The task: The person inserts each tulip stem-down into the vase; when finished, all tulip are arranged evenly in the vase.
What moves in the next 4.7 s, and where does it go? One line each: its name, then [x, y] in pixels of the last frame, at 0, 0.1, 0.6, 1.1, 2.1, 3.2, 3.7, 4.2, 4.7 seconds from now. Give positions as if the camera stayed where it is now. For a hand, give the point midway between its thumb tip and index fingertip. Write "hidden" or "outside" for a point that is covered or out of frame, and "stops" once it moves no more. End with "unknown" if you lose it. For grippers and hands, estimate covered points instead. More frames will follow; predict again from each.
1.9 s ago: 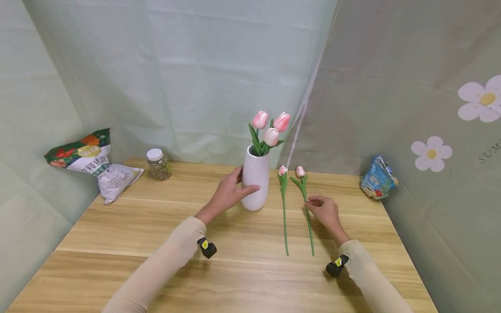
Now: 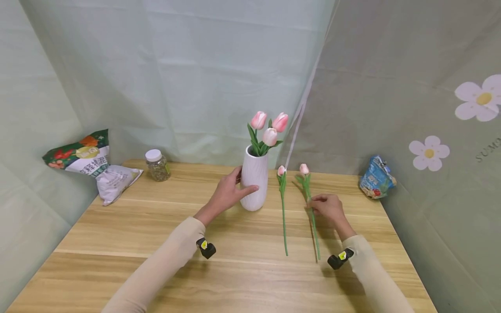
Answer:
pink tulip with green stem: [311, 209] [313, 207] [326, 181] [332, 158] [366, 116] [359, 108] [354, 110] [333, 119] [337, 118]
right hand: [302, 202] [305, 198] [317, 179] [320, 162] [332, 130] [325, 118] [319, 121] [301, 128] [305, 126]

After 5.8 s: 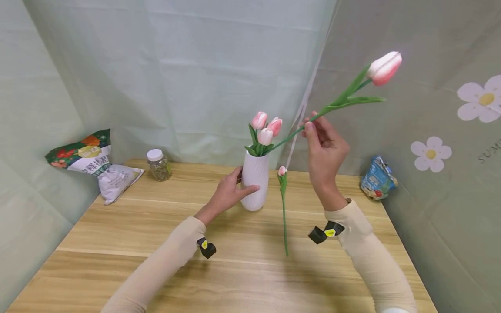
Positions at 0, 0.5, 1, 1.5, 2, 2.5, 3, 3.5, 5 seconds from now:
pink tulip with green stem: [332, 106] [323, 107] [318, 105] [316, 103] [318, 100] [305, 119] [293, 130] [280, 139] [271, 148]
right hand: [301, 118] [294, 120] [290, 119] [290, 118] [292, 115] [279, 131] [274, 140] [263, 149] [263, 154]

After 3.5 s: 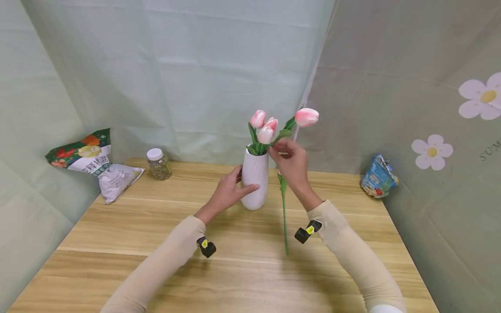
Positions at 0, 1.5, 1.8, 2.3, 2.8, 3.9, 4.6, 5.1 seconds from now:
pink tulip with green stem: [279, 137] [271, 147] stops
right hand: [262, 148] [263, 153] [272, 163] [279, 187] [278, 199] [274, 203] [279, 204] [281, 203]

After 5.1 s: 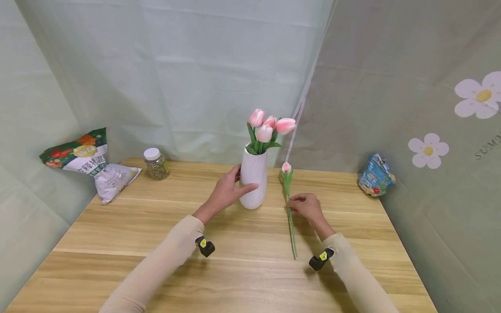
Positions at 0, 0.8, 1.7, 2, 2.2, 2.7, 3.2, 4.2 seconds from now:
pink tulip with green stem: [290, 206] [306, 182] [324, 154] [332, 147] [340, 140] [353, 126] [362, 110] [325, 118]
right hand: [280, 202] [298, 183] [306, 165] [312, 159] [315, 153] [319, 140] [318, 126] [288, 134]

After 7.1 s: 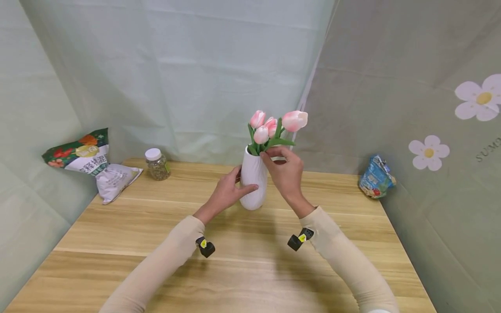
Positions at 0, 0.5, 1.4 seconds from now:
right hand: [256, 153] [264, 147] [254, 154]

